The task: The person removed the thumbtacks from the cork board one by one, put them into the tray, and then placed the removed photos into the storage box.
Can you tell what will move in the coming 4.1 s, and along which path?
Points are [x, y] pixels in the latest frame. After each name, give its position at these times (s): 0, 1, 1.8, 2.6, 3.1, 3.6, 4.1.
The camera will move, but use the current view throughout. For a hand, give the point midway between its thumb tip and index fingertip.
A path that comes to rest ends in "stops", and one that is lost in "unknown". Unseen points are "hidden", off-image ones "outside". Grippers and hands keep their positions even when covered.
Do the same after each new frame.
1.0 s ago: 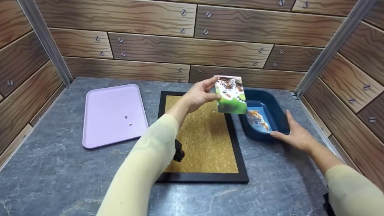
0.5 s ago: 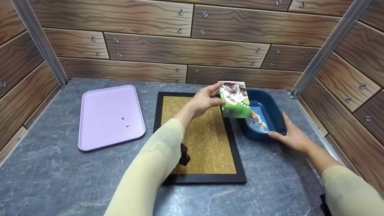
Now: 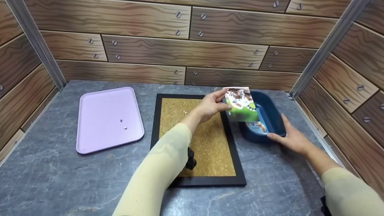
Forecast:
tiger photo with green background: [241, 104] [255, 111] [258, 114] [258, 114] [256, 115] [254, 116] [250, 116]
left hand: [234, 102] [249, 107] [253, 109] stops

